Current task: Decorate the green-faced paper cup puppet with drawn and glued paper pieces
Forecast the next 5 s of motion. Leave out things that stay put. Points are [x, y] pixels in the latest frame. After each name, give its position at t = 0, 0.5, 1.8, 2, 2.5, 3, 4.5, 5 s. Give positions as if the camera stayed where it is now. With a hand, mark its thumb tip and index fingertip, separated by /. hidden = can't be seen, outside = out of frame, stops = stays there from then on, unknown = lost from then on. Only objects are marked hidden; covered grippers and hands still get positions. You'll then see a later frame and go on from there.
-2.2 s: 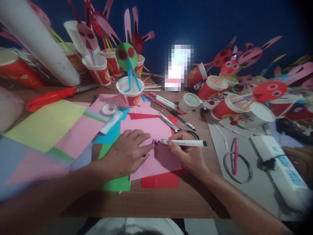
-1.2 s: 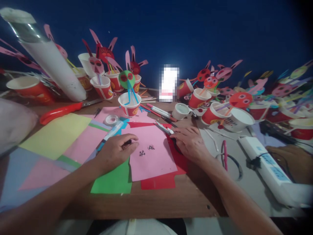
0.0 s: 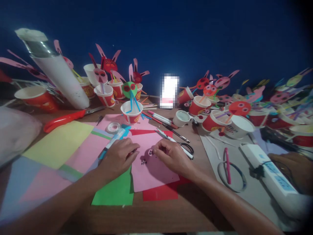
white marker pen: [177, 144] [177, 144] [177, 144] [177, 144] [177, 144] [174, 141] [170, 154] [167, 156]
small pink paper cutout with black markings: [151, 153] [149, 154] [153, 158] [153, 165] stops
left hand: [137, 152]/[140, 149] [137, 156]/[144, 154] [137, 158]/[139, 163] [144, 180]/[147, 184] [150, 188]/[149, 186] [151, 189]/[150, 186] [151, 186]/[153, 186] [152, 186]/[152, 185]
right hand: [156, 149]/[156, 153] [153, 151]/[155, 156] [158, 153]/[160, 161] [157, 160]/[160, 166] [157, 161]/[160, 166] [171, 147]/[171, 150] [162, 161]/[160, 162] [160, 163]/[163, 164]

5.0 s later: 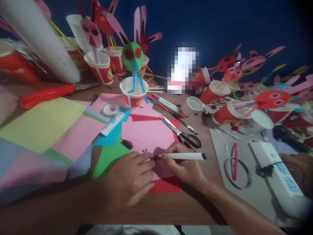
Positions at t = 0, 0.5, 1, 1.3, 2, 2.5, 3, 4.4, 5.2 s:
white marker pen: [185, 156] [184, 156] [182, 157] [182, 156] [184, 153] [188, 152] [189, 159] [178, 139] [178, 139]
left hand: [154, 182]/[153, 178] [156, 181]/[152, 178] [156, 182]/[152, 179] [156, 182]/[153, 178] [156, 181]/[153, 178] [155, 181]/[152, 178] [137, 155]/[145, 157] [135, 144]/[138, 147] [142, 151]/[144, 156]
right hand: [164, 155]/[168, 158] [164, 156]/[167, 159] [163, 157]/[166, 158] [163, 156]/[165, 157] [166, 153]/[168, 155] [167, 152]/[169, 152] [177, 145]/[168, 139] [157, 151]/[159, 153] [157, 153]/[158, 155]

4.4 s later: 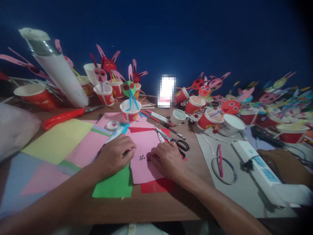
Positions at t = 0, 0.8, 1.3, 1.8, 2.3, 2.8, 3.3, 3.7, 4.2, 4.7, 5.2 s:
small pink paper cutout with black markings: [149, 159] [148, 161] [150, 153] [148, 156] [147, 157] [148, 159] [147, 161] [149, 159] [161, 145] stops
left hand: [133, 149]/[136, 152] [139, 153]/[141, 158] [143, 154]/[144, 158] [145, 156]/[144, 163] [144, 156]/[143, 164] [144, 157]/[142, 166] [144, 159]/[142, 167] [144, 157]/[142, 167] [134, 139]/[135, 145] [134, 136]/[135, 140] [139, 130]/[140, 126]
right hand: [152, 155]/[154, 157] [152, 156]/[153, 159] [155, 150]/[155, 154] [152, 153]/[153, 158] [150, 156]/[147, 157] [151, 157]/[150, 163] [150, 157]/[152, 161] [152, 154]/[154, 159] [163, 142]/[162, 147] stops

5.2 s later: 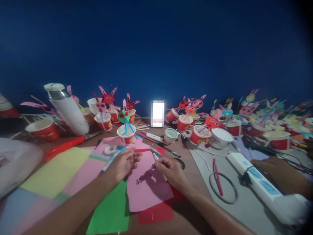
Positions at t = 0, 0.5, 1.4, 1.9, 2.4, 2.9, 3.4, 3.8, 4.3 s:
small pink paper cutout with black markings: [153, 166] [149, 160] [141, 157] [141, 157] [140, 160] [140, 158] [140, 159] [140, 157] [132, 147]
left hand: [134, 152]/[136, 149] [142, 155]/[144, 160] [139, 155]/[139, 160] [139, 154]/[141, 157] [140, 156]/[139, 159] [140, 156]/[138, 160] [139, 156]/[139, 159] [119, 137]/[120, 139] [115, 140]/[118, 138]
right hand: [156, 163]/[156, 169] [153, 157]/[154, 164] [145, 154]/[146, 159] [145, 154]/[147, 160] [144, 156]/[145, 162] [141, 156]/[144, 162] [141, 156]/[144, 161] [143, 154]/[144, 159] [136, 145]/[134, 148]

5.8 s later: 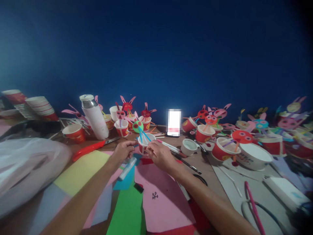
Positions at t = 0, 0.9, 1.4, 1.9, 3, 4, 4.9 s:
left hand: [135, 149]/[137, 144] [140, 138]/[138, 140] [147, 138]/[140, 144] [146, 139]/[139, 144] [146, 142]/[143, 145] [135, 146]/[136, 147] [135, 150]/[136, 152]
right hand: [148, 149]/[149, 154] [145, 153]/[145, 155] [145, 153]/[144, 155] [160, 138]/[157, 143] [150, 148]/[149, 151] [151, 147]/[155, 153] [152, 147]/[155, 152]

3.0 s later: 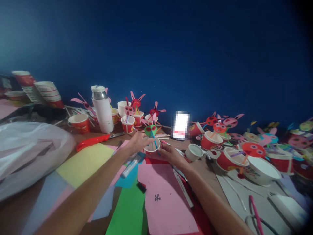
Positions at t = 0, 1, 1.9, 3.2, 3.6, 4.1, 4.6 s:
left hand: [154, 141]/[150, 144] [142, 144]/[142, 145] [141, 148]/[141, 150] [141, 147]/[144, 149] [140, 147]/[142, 149] stops
right hand: [157, 148]/[154, 151] [158, 147]/[160, 154] [158, 147]/[160, 153] stops

